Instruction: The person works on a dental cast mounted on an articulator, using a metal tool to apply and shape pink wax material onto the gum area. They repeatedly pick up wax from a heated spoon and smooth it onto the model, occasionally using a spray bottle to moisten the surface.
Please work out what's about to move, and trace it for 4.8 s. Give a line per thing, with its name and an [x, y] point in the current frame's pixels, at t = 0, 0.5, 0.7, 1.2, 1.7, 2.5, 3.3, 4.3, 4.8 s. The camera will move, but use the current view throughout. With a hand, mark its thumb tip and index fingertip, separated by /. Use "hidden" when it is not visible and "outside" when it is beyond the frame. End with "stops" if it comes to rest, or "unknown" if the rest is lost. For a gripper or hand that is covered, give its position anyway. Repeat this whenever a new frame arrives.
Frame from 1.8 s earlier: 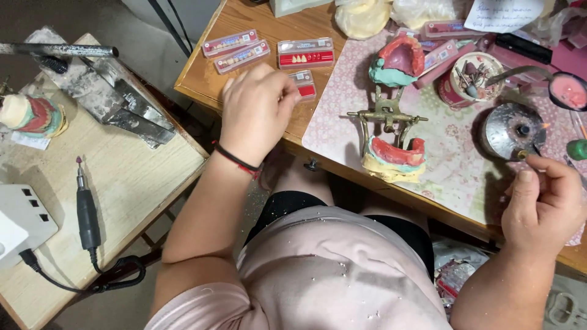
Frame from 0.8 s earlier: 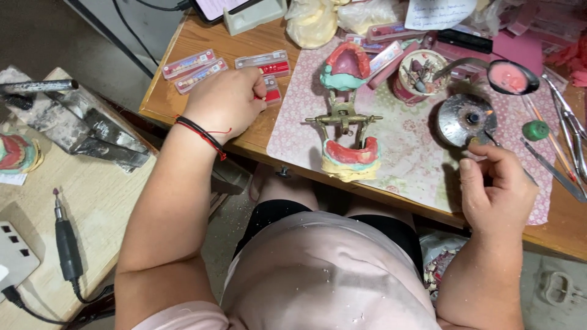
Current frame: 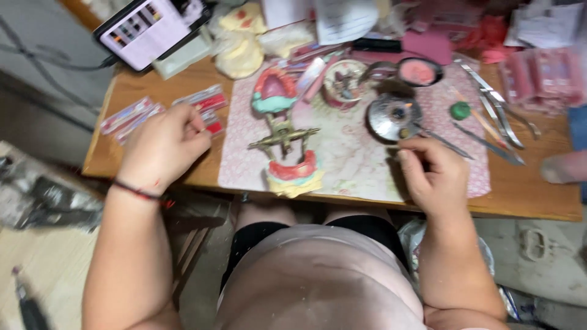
small ivory denture tooth: hidden hidden [315, 113] [339, 98] [311, 158] [304, 169] stops
left hand: [205, 139]/[197, 134] [305, 143]/[310, 131] [313, 136]/[317, 130] [321, 119]/[335, 97] [292, 223]/[289, 142] [307, 205]/[294, 140] [306, 201]/[295, 142] stops
right hand: [404, 147]/[399, 143] [321, 143]/[314, 117] [322, 142]/[317, 120] [359, 101]/[356, 101] [315, 159]/[315, 152] [307, 167]/[304, 159] stops

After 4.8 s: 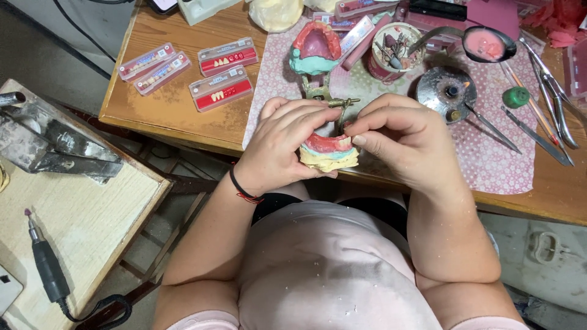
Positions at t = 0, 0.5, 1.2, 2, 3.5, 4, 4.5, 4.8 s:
slim metal wax spatula: [493, 128] [493, 128] [493, 128] [493, 128] [417, 161] [416, 162] [469, 150] [556, 87]
left hand: [342, 175]/[338, 114] [342, 177]/[338, 114] [340, 181]/[338, 112] [339, 183]/[337, 111] [347, 166]/[351, 123] [346, 165]/[351, 124] [350, 167]/[352, 117] [350, 170]/[352, 116]
right hand: [352, 135]/[349, 132] [353, 133]/[348, 134] [354, 133]/[348, 130] [375, 136]/[372, 131] [419, 157]/[410, 154] [409, 161]/[402, 158] [460, 145]/[457, 142] [561, 72]/[544, 69]

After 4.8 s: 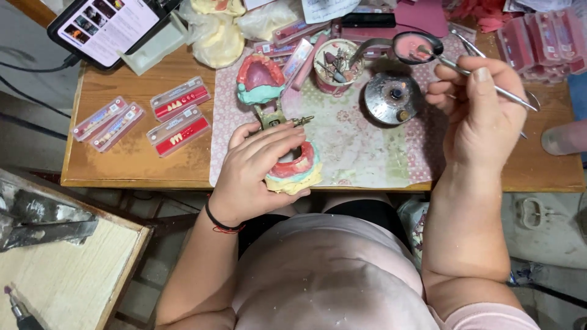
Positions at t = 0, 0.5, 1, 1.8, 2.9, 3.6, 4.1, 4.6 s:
dental casts on brass articulator: [274, 121] [276, 118] [279, 126] [282, 133] [286, 154] [283, 159] stops
slim metal wax spatula: [479, 80] [489, 93] [480, 120] [448, 126] stops
left hand: [313, 190]/[303, 138] [314, 192]/[303, 139] [254, 94]/[207, 42] [283, 120]/[254, 69] [263, 186]/[294, 121] [301, 197]/[290, 125] stops
right hand: [477, 67]/[466, 65] [496, 84]/[473, 77] [458, 122]/[450, 120] [309, 196]/[322, 122] [302, 198]/[313, 123] [304, 194]/[311, 150] [302, 192]/[309, 152] [305, 192]/[309, 155]

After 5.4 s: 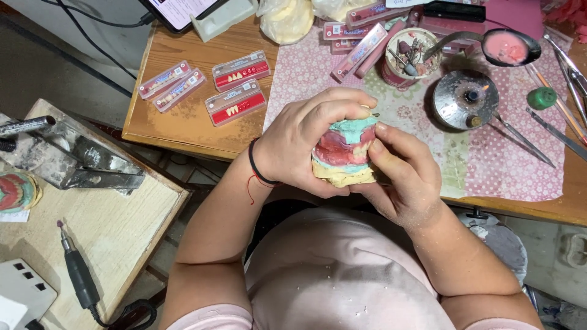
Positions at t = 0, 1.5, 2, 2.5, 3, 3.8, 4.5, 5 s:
left hand: [361, 188]/[363, 114] [356, 199]/[366, 116] [354, 202]/[361, 116] [357, 204]/[362, 122] [363, 200]/[370, 125] [363, 201]/[371, 119] [359, 201]/[367, 114] [361, 197]/[364, 108]
right hand: [359, 186]/[374, 146] [357, 188]/[381, 157] [358, 188]/[374, 149] [359, 194]/[385, 156] [365, 192]/[388, 153] [366, 187]/[381, 163] [364, 189]/[380, 161] [365, 183]/[380, 156]

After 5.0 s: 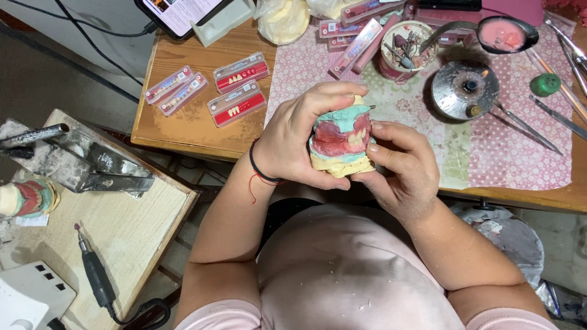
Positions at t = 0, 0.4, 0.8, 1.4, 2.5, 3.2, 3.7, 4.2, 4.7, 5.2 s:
dental casts on brass articulator: [341, 138] [340, 139] [340, 140] [338, 143] [379, 121] [380, 122] [379, 119] [381, 119] [384, 123] [380, 128]
slim metal wax spatula: [528, 128] [528, 128] [528, 128] [528, 128] outside [514, 127] outside [538, 112] [534, 107] [534, 107]
left hand: [354, 190]/[350, 102] [354, 192]/[348, 104] [341, 205]/[344, 109] [341, 191]/[321, 110] [400, 169]/[357, 95] [399, 174]/[356, 96] [398, 173]/[357, 92] [399, 174]/[360, 92] [401, 175]/[363, 96] [395, 177]/[359, 99]
right hand: [358, 177]/[372, 149] [358, 180]/[374, 148] [356, 179]/[380, 151] [472, 119]/[476, 128] outside [521, 96]/[497, 131] outside/[574, 102] [526, 115]/[526, 102] outside outside

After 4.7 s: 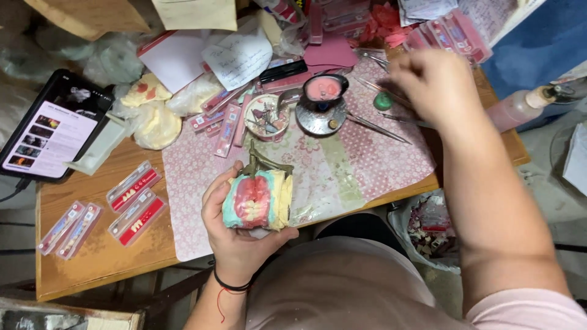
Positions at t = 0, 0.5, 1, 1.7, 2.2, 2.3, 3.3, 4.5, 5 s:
dental casts on brass articulator: [258, 197] [259, 200] [263, 197] [264, 199] [269, 198] stops
left hand: [295, 231]/[226, 187] [294, 232]/[226, 188] [297, 229]/[232, 186] [298, 231]/[235, 188] [301, 232]/[240, 186] stops
right hand: [394, 70]/[392, 70] [367, 37]/[368, 38] [386, 28]/[377, 28] [387, 33]/[386, 31] [326, 79]/[324, 76] [329, 68]/[322, 64] [376, 37]/[388, 30] [389, 25]/[382, 19] [368, 21]/[371, 27]

